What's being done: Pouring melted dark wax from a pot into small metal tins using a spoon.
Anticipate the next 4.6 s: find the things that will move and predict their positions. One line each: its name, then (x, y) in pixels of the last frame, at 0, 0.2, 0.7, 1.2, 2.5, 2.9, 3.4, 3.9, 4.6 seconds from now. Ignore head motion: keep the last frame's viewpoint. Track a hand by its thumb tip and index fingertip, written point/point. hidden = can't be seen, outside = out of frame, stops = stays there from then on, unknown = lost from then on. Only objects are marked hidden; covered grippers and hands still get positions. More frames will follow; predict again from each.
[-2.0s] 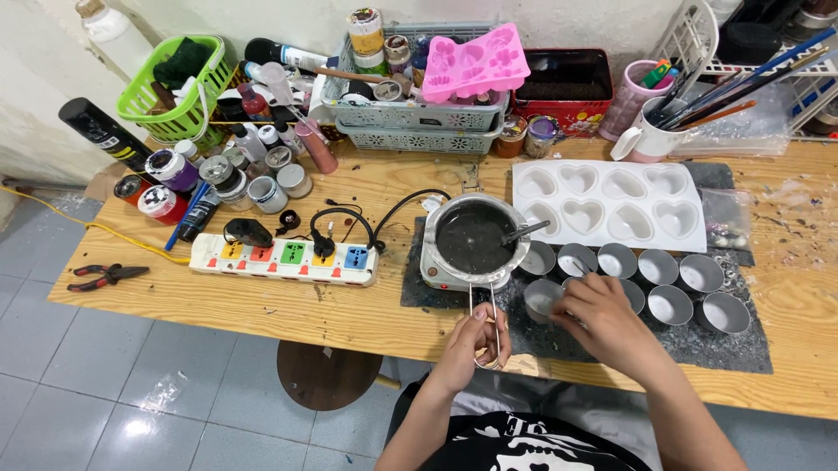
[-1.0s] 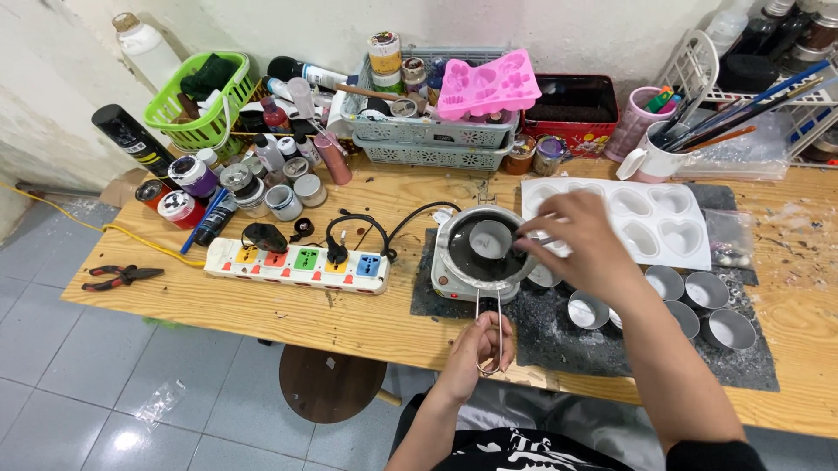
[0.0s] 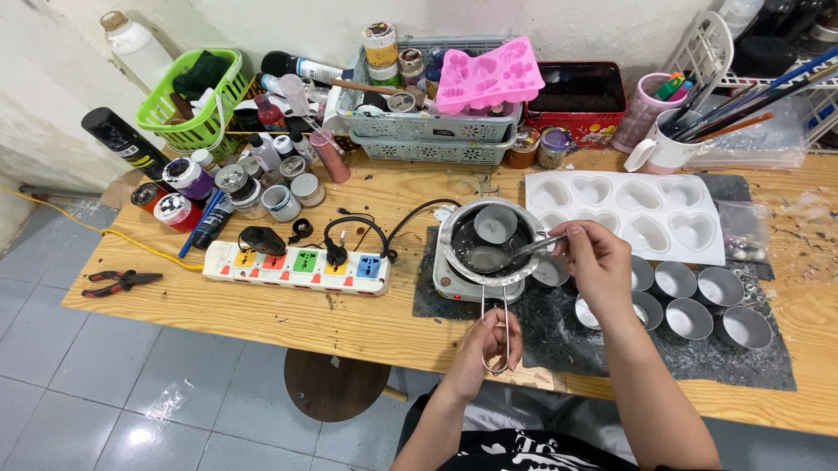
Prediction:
metal spoon: (520, 253) (520, 245) (533, 204) (523, 235) (515, 239) (510, 242) (510, 235) (522, 235) (520, 238)
small round metal tin: (495, 224) (495, 224) (495, 224) (495, 245) (495, 245) (483, 244) (488, 239) (500, 242) (497, 246)
right hand: (571, 227)/(553, 231) (579, 215)/(561, 220) (571, 200)/(561, 200) (543, 251)/(535, 237) (537, 268)/(522, 251) (533, 272)/(521, 257) (533, 266)/(518, 249) (550, 268)/(533, 249) (546, 270)/(531, 252)

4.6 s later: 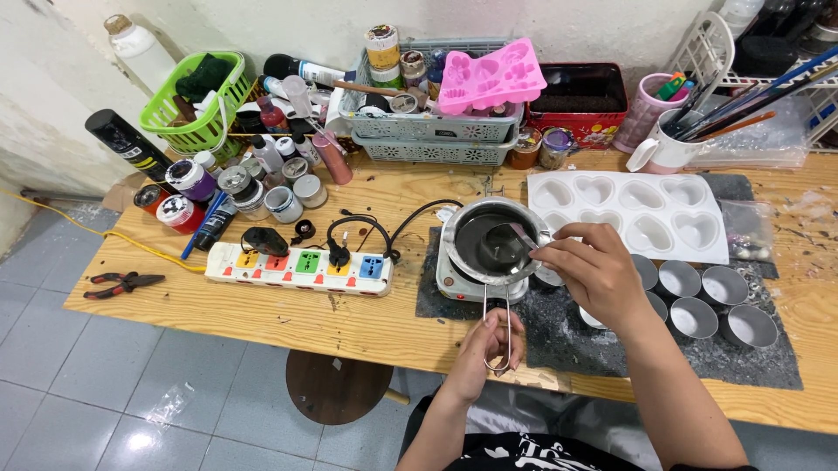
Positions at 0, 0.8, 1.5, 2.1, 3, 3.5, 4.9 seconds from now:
metal spoon: (524, 237) (515, 237) (534, 247) (533, 242) (545, 239) (539, 255) (534, 235)
small round metal tin: (503, 243) (493, 241) (521, 257) (512, 252) (518, 252) (519, 261) (514, 237)
left hand: (489, 313)/(518, 331) (489, 319)/(513, 334) (430, 314)/(445, 305) (461, 317)/(442, 288) stops
right hand: (550, 269)/(535, 250) (543, 268)/(530, 250) (559, 257)/(543, 245) (563, 263)/(545, 249) (566, 243)/(558, 236) (559, 266)/(549, 254) (553, 258)/(543, 244)

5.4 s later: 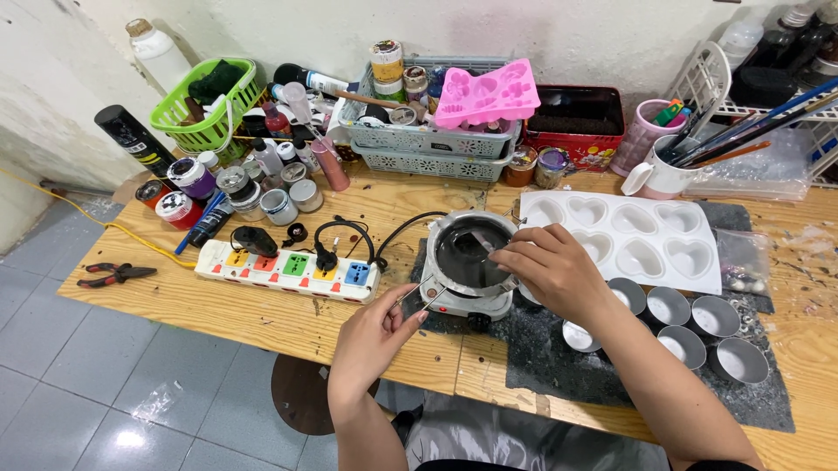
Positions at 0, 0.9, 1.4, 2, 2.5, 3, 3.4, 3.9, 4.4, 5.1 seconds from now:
metal spoon: (486, 245) (486, 247) (483, 247) (482, 252) (482, 250) (486, 245) (483, 246) (501, 235) (489, 256) (502, 247)
small round metal tin: (469, 245) (469, 252) (469, 252) (474, 255) (471, 260) (476, 256) (473, 255) (485, 254) (481, 259) (486, 262)
left hand: (425, 319)/(412, 289) (425, 316)/(413, 289) (428, 316)/(413, 289) (430, 318)/(413, 293) (428, 321)/(422, 320) (474, 340)/(491, 336) (480, 324)/(513, 337) (514, 330)/(533, 338) (518, 333)/(537, 338) (506, 324)/(537, 344)
right hand: (508, 270)/(495, 255) (496, 267)/(491, 252) (507, 277)/(488, 259) (497, 276)/(487, 264) (501, 273)/(490, 261) (510, 270)/(494, 249) (504, 267)/(493, 255) (518, 239)/(516, 233) (505, 276)/(496, 264) (517, 245)/(517, 242)

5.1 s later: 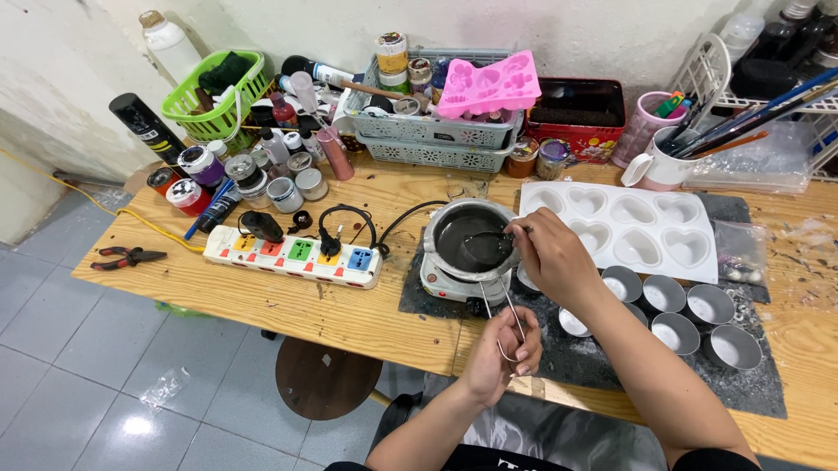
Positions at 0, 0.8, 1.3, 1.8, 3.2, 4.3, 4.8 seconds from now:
metal spoon: (499, 234) (492, 245) (495, 235) (489, 244) (489, 232) (494, 241) (531, 234)
right hand: (514, 232)/(514, 230) (503, 262)/(495, 248) (516, 234)/(513, 230) (501, 260)/(496, 247) (497, 254)/(493, 241) (507, 257)/(502, 246) (552, 216)/(540, 223)

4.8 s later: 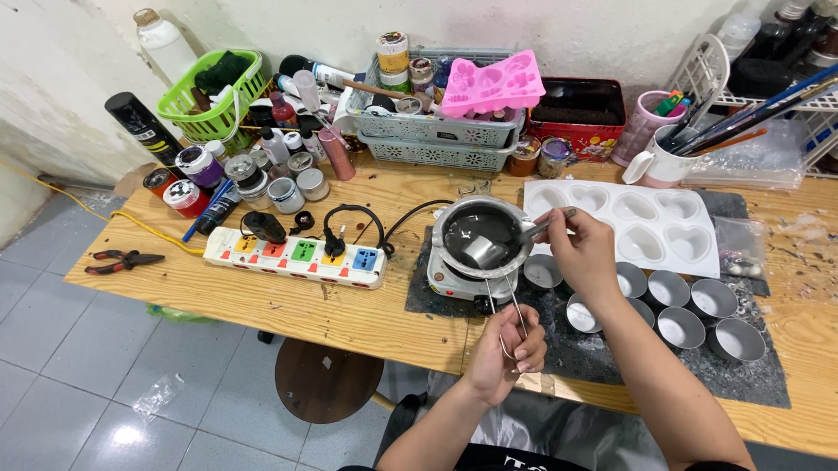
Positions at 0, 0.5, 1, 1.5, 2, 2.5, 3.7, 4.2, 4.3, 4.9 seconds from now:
metal spoon: (532, 232) (523, 232) (510, 212) (512, 215) (509, 211) (513, 210) (542, 215) (525, 216) (524, 220) (495, 233)
small round metal tin: (482, 251) (478, 241) (475, 250) (479, 249) (475, 249) (467, 245) (475, 234) stops
left hand: (509, 305)/(530, 327) (508, 304)/(530, 327) (476, 297)/(513, 328) (468, 292)/(483, 329) (469, 294)/(491, 331) (477, 295)/(503, 329) (514, 295)/(557, 317) (517, 294)/(562, 315) (516, 294)/(561, 314) (493, 292)/(525, 322)
right hand: (552, 213)/(540, 221) (540, 221)/(533, 223) (547, 230)/(538, 214) (543, 231)/(528, 220) (544, 236)/(525, 218) (542, 235)/(530, 221) (570, 242)/(559, 223) (565, 250)/(539, 226) (561, 250)/(538, 227) (490, 214)/(492, 206)

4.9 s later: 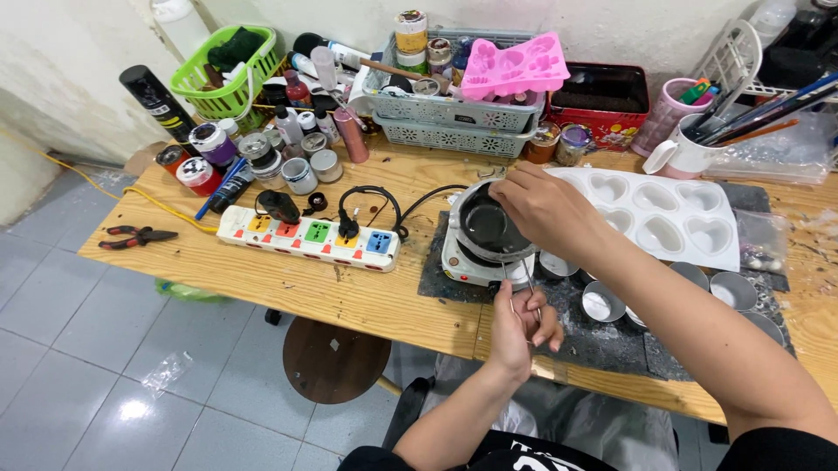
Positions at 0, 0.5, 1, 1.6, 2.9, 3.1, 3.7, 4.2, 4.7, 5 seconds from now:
metal spoon: (505, 220) (507, 194) (517, 218) (537, 218) (549, 212) (537, 213) (528, 225) (545, 220) (531, 199) (547, 207)
small round metal tin: (487, 224) (501, 232) (505, 225) (501, 233) (500, 226) (499, 224) (492, 221) (494, 230) stops
left hand: (499, 279)/(531, 310) (465, 272)/(491, 293) (434, 266)/(446, 258) stops
right hand: (501, 201)/(504, 193) (527, 204)/(518, 190) (538, 239)/(525, 226) (566, 201)/(556, 204) (576, 197)/(566, 201) (562, 207)/(554, 205) (538, 230)/(530, 219) (580, 200)/(568, 205) (559, 195)/(554, 191) (547, 216)/(546, 191)

